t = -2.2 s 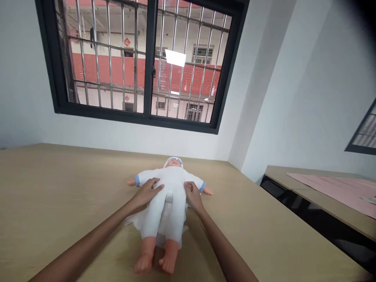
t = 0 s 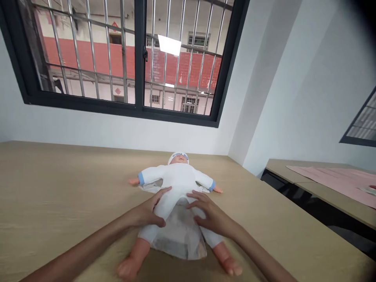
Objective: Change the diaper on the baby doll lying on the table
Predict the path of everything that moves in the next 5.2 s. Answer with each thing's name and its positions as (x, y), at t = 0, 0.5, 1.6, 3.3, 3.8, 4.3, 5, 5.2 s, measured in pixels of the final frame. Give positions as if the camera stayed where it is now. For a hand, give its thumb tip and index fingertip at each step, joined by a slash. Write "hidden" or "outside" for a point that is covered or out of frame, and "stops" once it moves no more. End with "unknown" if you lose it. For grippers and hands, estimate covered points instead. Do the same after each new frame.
white diaper with colorful print: (179, 222) (179, 222) (183, 215) (186, 187) stops
left hand: (164, 223)/(171, 188) (164, 223)/(171, 187) (162, 230)/(173, 224) (178, 181)/(174, 182) (168, 182)/(167, 183) (185, 191)/(183, 173) (187, 196)/(174, 173) (190, 196)/(181, 169)
right hand: (196, 219)/(185, 210) (207, 219)/(187, 215) (201, 209)/(197, 205) (201, 182)/(198, 183) (203, 183)/(200, 184) (196, 184)/(195, 171) unknown

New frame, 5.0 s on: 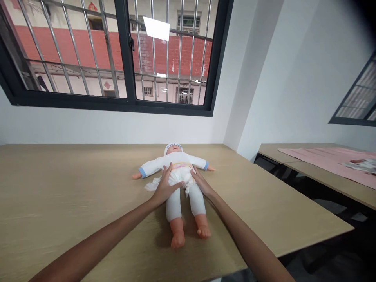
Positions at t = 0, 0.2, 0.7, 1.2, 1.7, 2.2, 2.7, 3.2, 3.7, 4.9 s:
white diaper with colorful print: (181, 174) (182, 174) (174, 173) stops
left hand: (184, 181)/(171, 162) (187, 180)/(177, 158) (200, 181)/(203, 177) (194, 180)/(193, 178) (196, 171)/(195, 173) (196, 169)/(195, 170) (199, 170)/(199, 168) (198, 169)/(199, 168) (198, 167)/(198, 168) (198, 174)/(196, 173)

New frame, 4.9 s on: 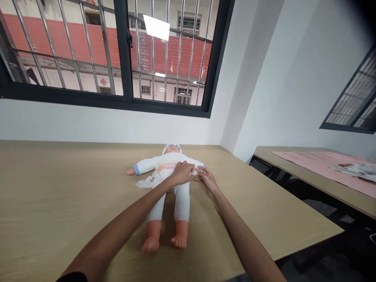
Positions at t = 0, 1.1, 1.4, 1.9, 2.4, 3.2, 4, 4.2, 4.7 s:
right hand: (197, 170)/(198, 168) (199, 167)/(203, 168) (200, 167)/(207, 171) (199, 167)/(205, 171) (199, 167)/(201, 168) (199, 167)/(199, 165) (195, 170)/(194, 166) stops

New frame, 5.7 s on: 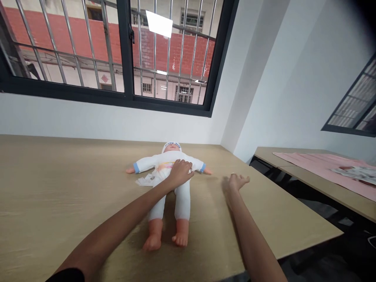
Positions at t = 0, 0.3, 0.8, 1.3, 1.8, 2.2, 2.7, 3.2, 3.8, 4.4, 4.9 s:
left hand: (193, 171)/(190, 172) (193, 171)/(191, 172) (193, 171)/(190, 172) (192, 169)/(191, 169) (187, 162)/(188, 164) (190, 173)/(187, 171) (192, 181)/(188, 173) (193, 184)/(193, 174) (197, 180)/(193, 173) (195, 178)/(190, 181) (154, 169)/(156, 168)
right hand: (232, 172)/(243, 170) (228, 172)/(239, 171) (215, 177)/(214, 170) (284, 190)/(290, 188) (189, 168)/(190, 163) (193, 166)/(195, 165) (184, 161)/(180, 158) (197, 162)/(197, 162) (199, 162)/(199, 161) (182, 163)/(185, 160) (188, 144)/(186, 143)

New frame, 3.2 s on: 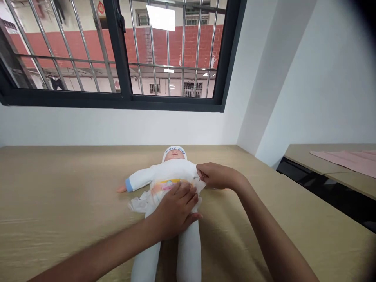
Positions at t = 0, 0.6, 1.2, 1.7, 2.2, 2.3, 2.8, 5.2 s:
white diaper with colorful print: (170, 193) (169, 192) (168, 196) (170, 199) (166, 200) (163, 199) (161, 194) (166, 202)
left hand: (201, 216)/(200, 198) (206, 212)/(201, 195) (203, 207)/(196, 210) (144, 193)/(148, 190) (143, 201)/(141, 203) (143, 198)/(142, 199) (131, 201)/(137, 196) (147, 182)/(147, 173)
right hand: (207, 179)/(206, 180) (209, 180)/(209, 180) (185, 181)/(189, 177) (189, 158)/(188, 155) (176, 179)/(176, 178) (166, 191)/(165, 189) (141, 204)/(146, 208) (154, 197)/(157, 188)

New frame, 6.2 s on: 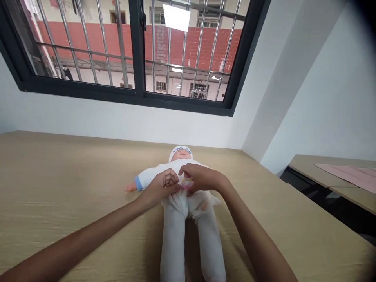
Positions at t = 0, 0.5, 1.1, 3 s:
left hand: (184, 187)/(177, 183) (185, 188)/(181, 190) (183, 186)/(178, 184) (135, 184)/(141, 178)
right hand: (190, 195)/(180, 177) (189, 193)/(179, 172) (209, 177)/(205, 158) (228, 191)/(225, 187)

